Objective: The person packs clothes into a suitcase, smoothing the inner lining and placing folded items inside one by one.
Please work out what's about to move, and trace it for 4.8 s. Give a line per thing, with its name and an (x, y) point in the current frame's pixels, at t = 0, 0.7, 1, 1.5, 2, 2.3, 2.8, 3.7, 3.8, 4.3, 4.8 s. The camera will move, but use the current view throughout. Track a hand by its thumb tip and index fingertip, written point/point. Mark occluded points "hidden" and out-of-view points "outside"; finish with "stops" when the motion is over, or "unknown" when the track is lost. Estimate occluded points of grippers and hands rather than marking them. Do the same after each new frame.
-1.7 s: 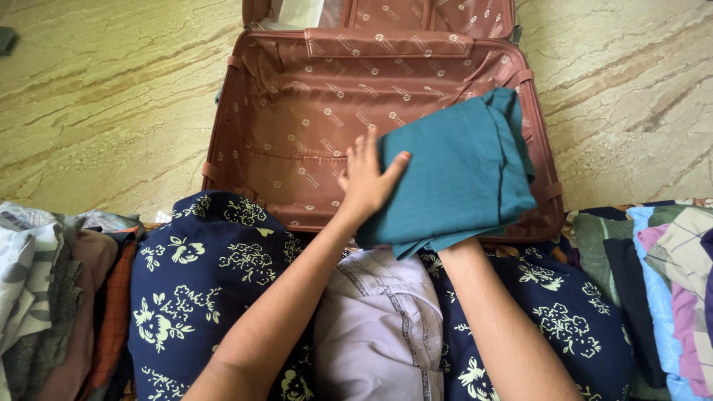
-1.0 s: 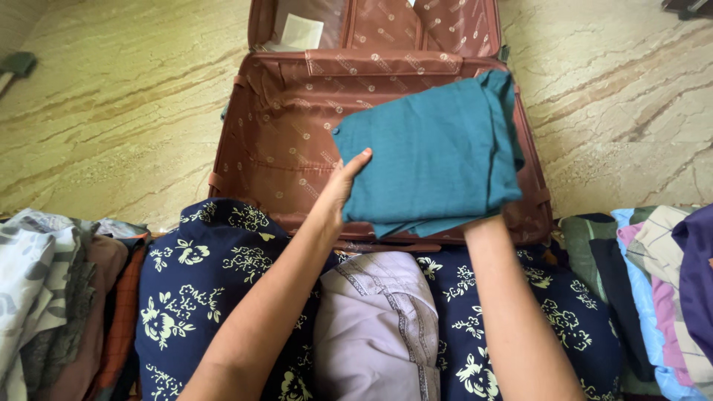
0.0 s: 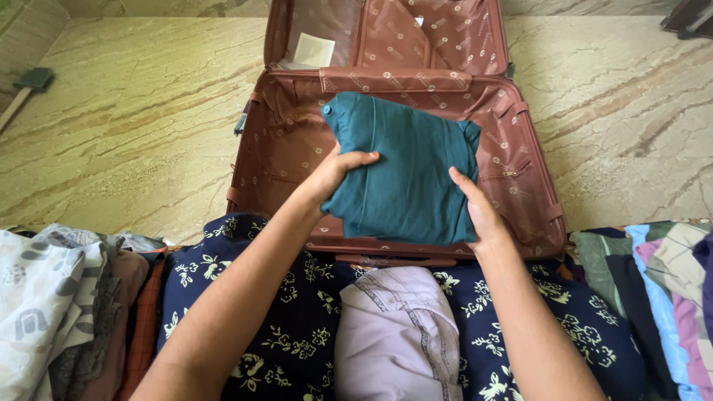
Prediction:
folded teal garment: (403, 169) (363, 145) (344, 129) (319, 118) (297, 117) (304, 145) (309, 149) (308, 161) (308, 165) (305, 163) (309, 155)
left hand: (373, 155)/(370, 136) (336, 121)/(340, 113) (317, 108)/(325, 104) (286, 94)/(298, 100) (262, 98)/(274, 106) (276, 127)/(281, 134) (280, 151)/(274, 140) (281, 164)/(273, 163) (283, 165)/(274, 164) (281, 162)/(274, 157) (283, 164)/(266, 142)
right hand: (452, 173)/(433, 168) (408, 193)/(403, 179) (392, 175)/(388, 161) (368, 159)/(368, 144) (345, 141)/(356, 122) (345, 161)/(370, 151) (343, 177)/(371, 155) (340, 185)/(359, 156) (341, 186)/(358, 158) (339, 192)/(363, 164) (348, 203)/(362, 174)

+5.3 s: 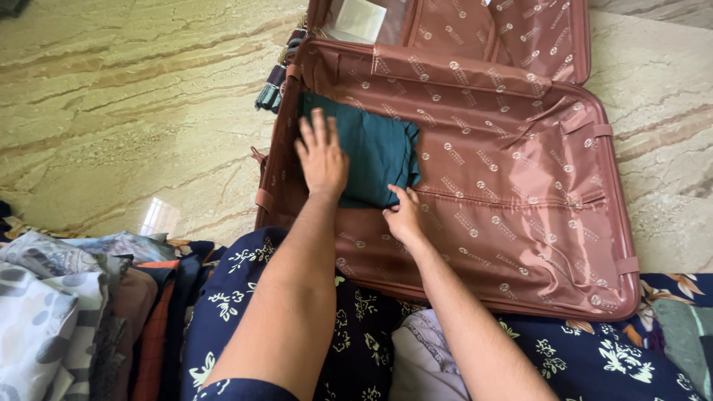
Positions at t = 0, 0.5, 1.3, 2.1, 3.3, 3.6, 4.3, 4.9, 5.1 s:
folded teal garment: (361, 153) (364, 150) (364, 154) (366, 152) (443, 233) stops
lavender garment with dark trim: (426, 358) (426, 358) (426, 358) (426, 358) (426, 358) (426, 358) (424, 388) (419, 392) (418, 378)
left hand: (343, 152)/(331, 115) (358, 157)/(338, 132) (359, 153)/(339, 122) (354, 150)/(336, 123) (443, 265)/(449, 223) (424, 289)/(427, 252) (427, 283)/(430, 242) (421, 275)/(426, 236) (447, 257)/(433, 223)
right hand: (386, 212)/(391, 185) (386, 216)/(390, 187) (383, 205)/(394, 173) (385, 218)/(378, 185) (440, 330)/(438, 307) (462, 312)/(480, 301) (441, 381)/(421, 320) (425, 393)/(402, 352) (430, 358)/(419, 334)

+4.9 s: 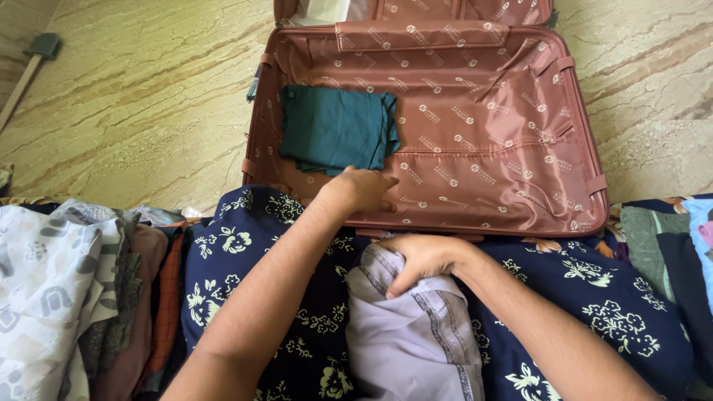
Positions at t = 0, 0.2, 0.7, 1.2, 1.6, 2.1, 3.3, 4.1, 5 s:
lavender garment with dark trim: (414, 323) (414, 313) (429, 236) (448, 226) (446, 221) (411, 180) (409, 124) (460, 156) (459, 170)
left hand: (394, 212)/(397, 180) (408, 188)/(401, 167) (419, 148)/(414, 152) (452, 174)/(444, 167) (443, 166)/(446, 172) (392, 106)/(416, 121) (364, 81)/(400, 85) (417, 121)/(423, 122) (428, 136)/(437, 134)
right hand: (394, 297)/(377, 272) (399, 272)/(392, 258) (460, 174)/(454, 148) (477, 158)/(472, 138) (474, 144)/(469, 129) (520, 104)/(516, 93) (494, 113)/(475, 89) (480, 145)/(451, 140) (465, 160)/(440, 158)

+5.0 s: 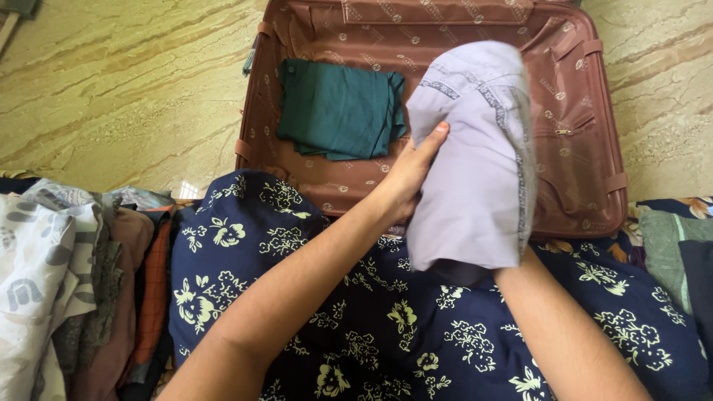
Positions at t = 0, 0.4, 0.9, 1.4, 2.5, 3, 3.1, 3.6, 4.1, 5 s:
lavender garment with dark trim: (470, 159) (466, 149) (457, 157) (441, 163) (371, 176) (377, 182) (376, 183) (351, 180) (354, 181) (359, 183)
left hand: (445, 123)/(453, 121) (434, 124)/(441, 122) (424, 121)/(430, 120) (409, 130)/(419, 128) (376, 163)/(387, 148) (352, 184)/(341, 158) (349, 183)/(339, 160) (310, 148)/(303, 136) (337, 203)/(331, 147) (358, 194)/(319, 148)
right hand: (481, 151)/(453, 146) (482, 127)/(453, 125) (466, 118)/(438, 116) (480, 127)/(453, 126) (406, 196)/(419, 132) (409, 191)/(422, 170) (409, 190)/(426, 161) (397, 207)/(395, 176) (403, 214)/(394, 172) (404, 210)/(400, 173)

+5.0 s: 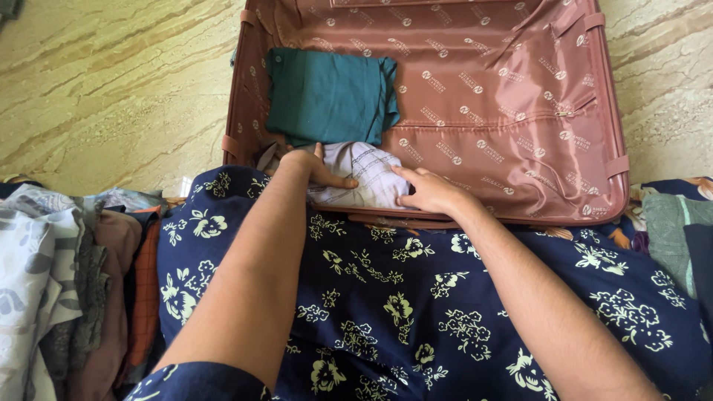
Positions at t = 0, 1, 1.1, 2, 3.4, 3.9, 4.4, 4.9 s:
red and navy plaid shirt: hidden hidden hidden outside outside outside (496, 93) (408, 38)
left hand: (352, 189)/(312, 144) (368, 157)/(336, 119) (380, 166)/(360, 125) (450, 161)/(457, 148) outside outside (415, 99)/(449, 96) (345, 59)/(373, 43)
right hand: (398, 204)/(393, 166) (422, 197)/(421, 169) (432, 197)/(431, 166) (498, 184)/(506, 150) (503, 183)/(503, 146) (565, 132)/(560, 109) (484, 186)/(465, 167) (584, 208)/(515, 227)

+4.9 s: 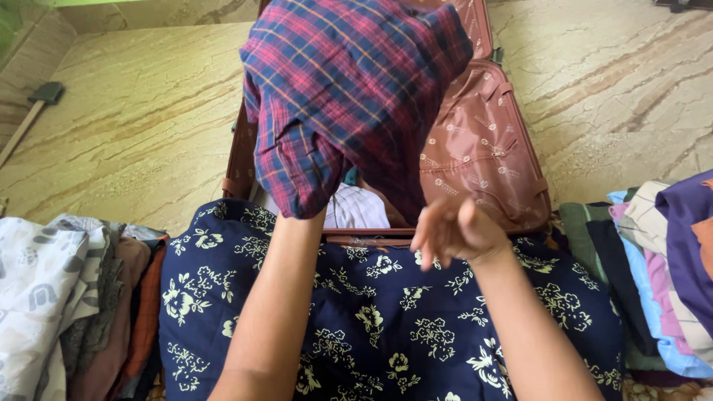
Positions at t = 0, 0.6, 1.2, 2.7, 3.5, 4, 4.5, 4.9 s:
red and navy plaid shirt: (345, 95) (427, 181) (442, 194) (410, 170) (460, 156) (432, 130) (343, 97) (309, 99)
left hand: (297, 110)/(317, 98) (355, 181)/(379, 178) (383, 165)/(361, 121) (360, 139)/(366, 146) (387, 152)/(398, 169) (380, 145)/(394, 143) (301, 94)/(306, 86) (265, 85)/(272, 74)
right hand: (469, 201)/(423, 220) (456, 160)/(414, 163) (462, 163)/(418, 161) (466, 159)/(433, 148) (487, 176)/(478, 149) (457, 170)/(445, 136) (451, 147)/(428, 132) (439, 146)/(416, 137)

